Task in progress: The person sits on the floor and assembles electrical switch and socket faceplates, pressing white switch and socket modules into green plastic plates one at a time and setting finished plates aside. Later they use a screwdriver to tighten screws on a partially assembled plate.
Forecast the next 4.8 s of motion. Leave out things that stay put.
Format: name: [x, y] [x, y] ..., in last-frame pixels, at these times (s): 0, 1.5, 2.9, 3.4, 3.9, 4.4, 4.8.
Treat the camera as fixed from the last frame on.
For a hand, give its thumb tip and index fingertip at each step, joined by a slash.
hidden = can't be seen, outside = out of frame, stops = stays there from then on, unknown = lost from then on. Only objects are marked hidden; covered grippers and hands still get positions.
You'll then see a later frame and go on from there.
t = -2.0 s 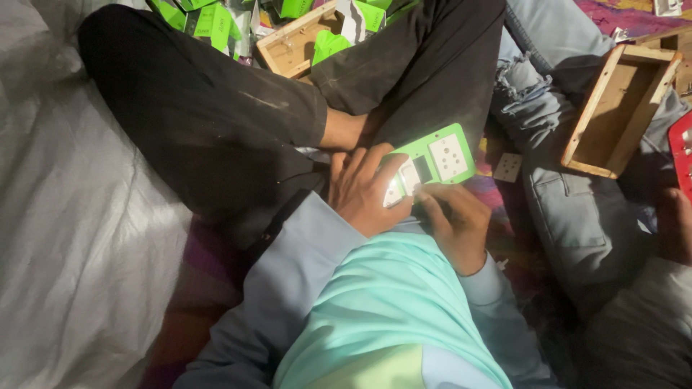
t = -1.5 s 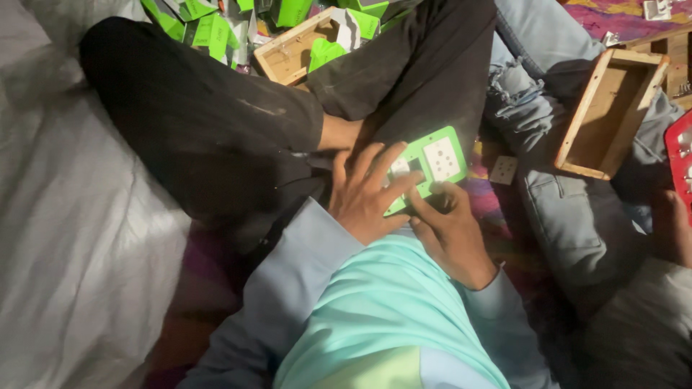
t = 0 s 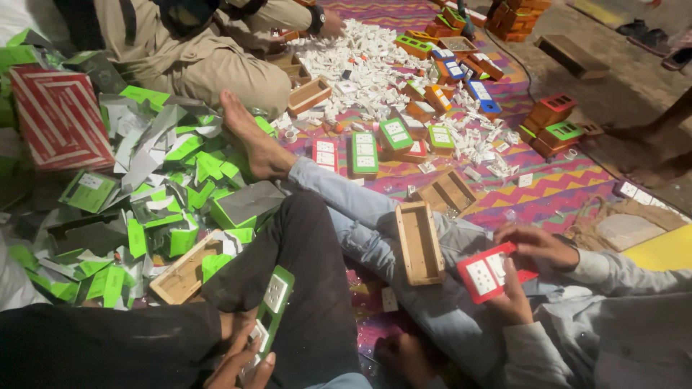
green faceplate with white sockets: [266, 318] [291, 320] [307, 313] [301, 314] [296, 315] [263, 315] [275, 315]
left hand: [266, 356]/[257, 351] [283, 339]/[287, 320] [298, 337]/[300, 325] [293, 337]/[297, 326] [291, 335]/[294, 329] [266, 339]/[263, 317] [284, 359]/[272, 335]
right hand: [409, 315]/[414, 303] [298, 335]/[302, 330] [312, 316]/[309, 313] [304, 331]/[303, 314] [299, 329]/[298, 314] [272, 324]/[266, 311] [287, 326]/[281, 327]

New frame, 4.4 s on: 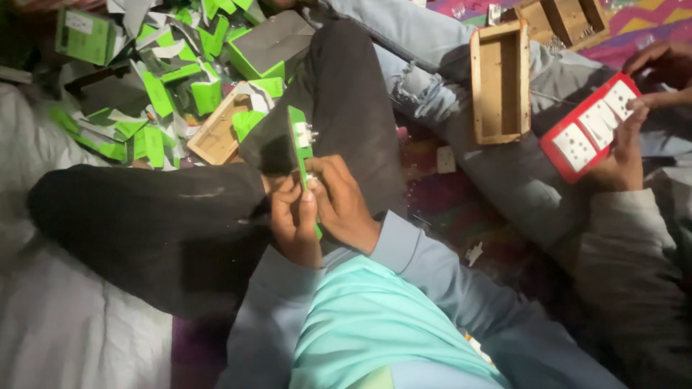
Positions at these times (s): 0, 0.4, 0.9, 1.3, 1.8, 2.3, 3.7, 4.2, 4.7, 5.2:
green faceplate with white sockets: [304, 171] [317, 171] [299, 178] [285, 180] [284, 179] [346, 184] [376, 202] [369, 188] [345, 188] [345, 187]
white switch module: [474, 254] [474, 254] [474, 254] [474, 254] [474, 254] [470, 254] [368, 209] [362, 193] [343, 190] [342, 190]
left hand: [311, 195]/[305, 173] [330, 214]/[316, 191] [313, 204]/[270, 171] [288, 193]/[274, 171] [287, 198]/[275, 174] [368, 218]/[320, 175] [380, 228]/[381, 179] [372, 221]/[352, 171] [363, 206]/[319, 177] [358, 207]/[316, 182]
right hand: [314, 181]/[306, 167] [331, 183]/[325, 183] [401, 167]/[401, 158] [627, 120]/[597, 106] [619, 133]/[621, 109] [481, 252]/[483, 239] [394, 182]/[370, 161] [422, 184]/[432, 162] [420, 168]/[416, 161] [401, 134]/[398, 136]

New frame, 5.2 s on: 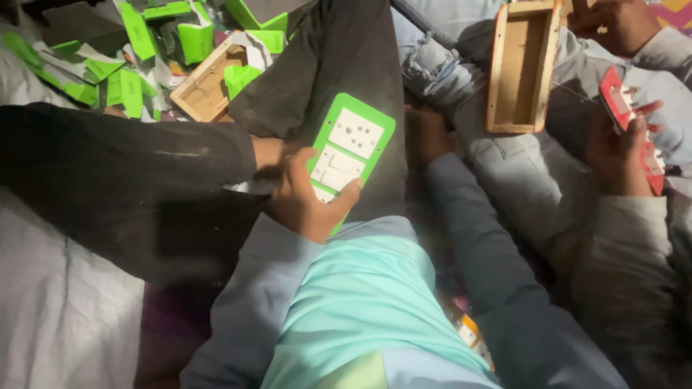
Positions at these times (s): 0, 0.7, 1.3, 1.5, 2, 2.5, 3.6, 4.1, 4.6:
green faceplate with white sockets: [344, 160] [360, 163] stops
white switch module: [342, 163] [356, 165] [361, 161] [359, 160] [365, 164] stops
left hand: [355, 183]/[313, 152] [366, 191]/[342, 145] [370, 187]/[369, 174] [366, 187]/[370, 184] [376, 196]/[375, 196] [377, 202]/[378, 201] [373, 200]/[373, 199] stops
right hand: [404, 112]/[400, 113] [414, 98]/[414, 97] [407, 173]/[413, 160] [383, 183]/[389, 163] [399, 195]/[381, 193] [423, 187]/[397, 190] [388, 201]/[378, 207] [388, 208]/[377, 214] [385, 215]/[376, 212]

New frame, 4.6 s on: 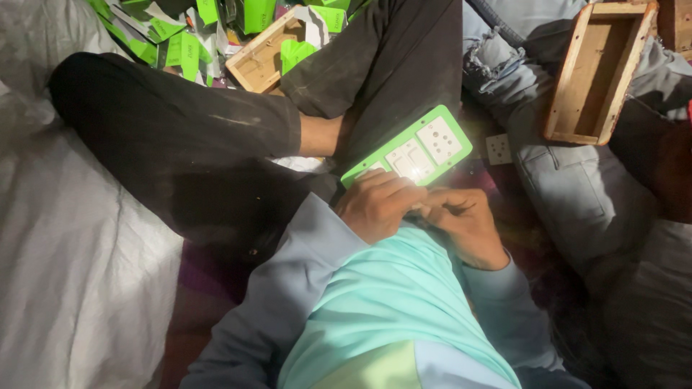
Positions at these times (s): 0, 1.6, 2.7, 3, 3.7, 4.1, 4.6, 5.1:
green faceplate with white sockets: [412, 158] [414, 162] [421, 164] [423, 167] [417, 157] [419, 154] [416, 147] [415, 160]
left hand: [413, 199]/[417, 198] [406, 202]/[400, 142] [407, 200]/[412, 146] [418, 201]/[409, 145] [416, 184]/[403, 149] [417, 183]/[402, 145] [410, 191]/[400, 146] [410, 193]/[411, 146]
right hand: [424, 212]/[415, 206] [674, 153]/[662, 152] [680, 140]/[665, 135] [599, 126]/[589, 122] [436, 164]/[437, 153] [427, 158]/[426, 145] [412, 160]/[418, 154] [472, 159]/[473, 157]

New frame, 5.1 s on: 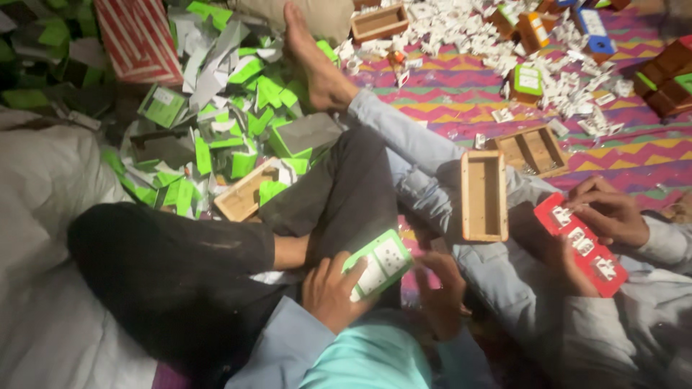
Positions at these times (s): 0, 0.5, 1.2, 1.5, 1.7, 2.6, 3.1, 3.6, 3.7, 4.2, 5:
green faceplate with white sockets: [370, 270] [371, 268] [329, 247] [333, 246] [334, 246] [333, 245] [329, 246] [322, 245] [320, 244] [314, 248] [364, 261]
white switch module: [372, 271] [371, 269] [331, 242] [335, 243] [336, 243] [335, 241] [331, 243] [323, 241] [321, 238] [314, 244] [363, 261]
left hand: [371, 300]/[366, 258] [365, 297]/[361, 255] [305, 256]/[339, 244] [310, 258]/[343, 247] [312, 257]/[343, 245] [310, 252]/[343, 245] [300, 250]/[336, 242] [289, 248]/[329, 240] [288, 248]/[328, 239] [282, 251]/[325, 247] [362, 293]/[354, 245]
right hand: [418, 265]/[418, 263] [402, 287]/[405, 290] [354, 250]/[349, 244] [354, 251]/[348, 244] [353, 247]/[348, 244] [354, 255]/[351, 245] [367, 274]/[351, 254] [381, 261]/[346, 258] [381, 261]/[346, 256] [357, 267]/[323, 239] [415, 236]/[420, 225]

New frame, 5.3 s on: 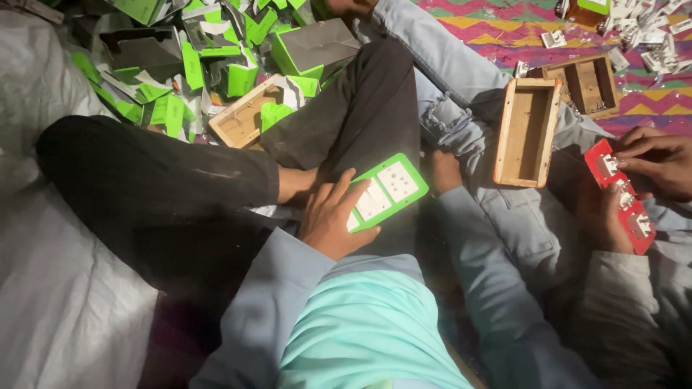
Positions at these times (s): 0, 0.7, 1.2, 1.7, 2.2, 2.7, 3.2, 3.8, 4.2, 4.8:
green faceplate with white sockets: [377, 197] [380, 197] [380, 192] [374, 185] [370, 186] [363, 183] [323, 165] [337, 172] [342, 171] [343, 170]
white switch module: [376, 197] [380, 197] [377, 193] [374, 189] [371, 185] [364, 182] [328, 158] [341, 166] hidden hidden
left hand: [374, 233]/[368, 181] [377, 222]/[368, 185] [374, 220]/[367, 186] [378, 198]/[385, 193] [374, 196]/[379, 189] [353, 196]/[365, 179] [316, 174]/[316, 147] [330, 183]/[328, 156] [340, 190]/[338, 165] [342, 189]/[340, 166]
right hand: [425, 152]/[430, 153] [410, 212]/[412, 206] [391, 216]/[392, 208] [379, 202]/[384, 194] [441, 209]/[448, 201] [414, 205]/[419, 198] [416, 199]/[428, 189] stops

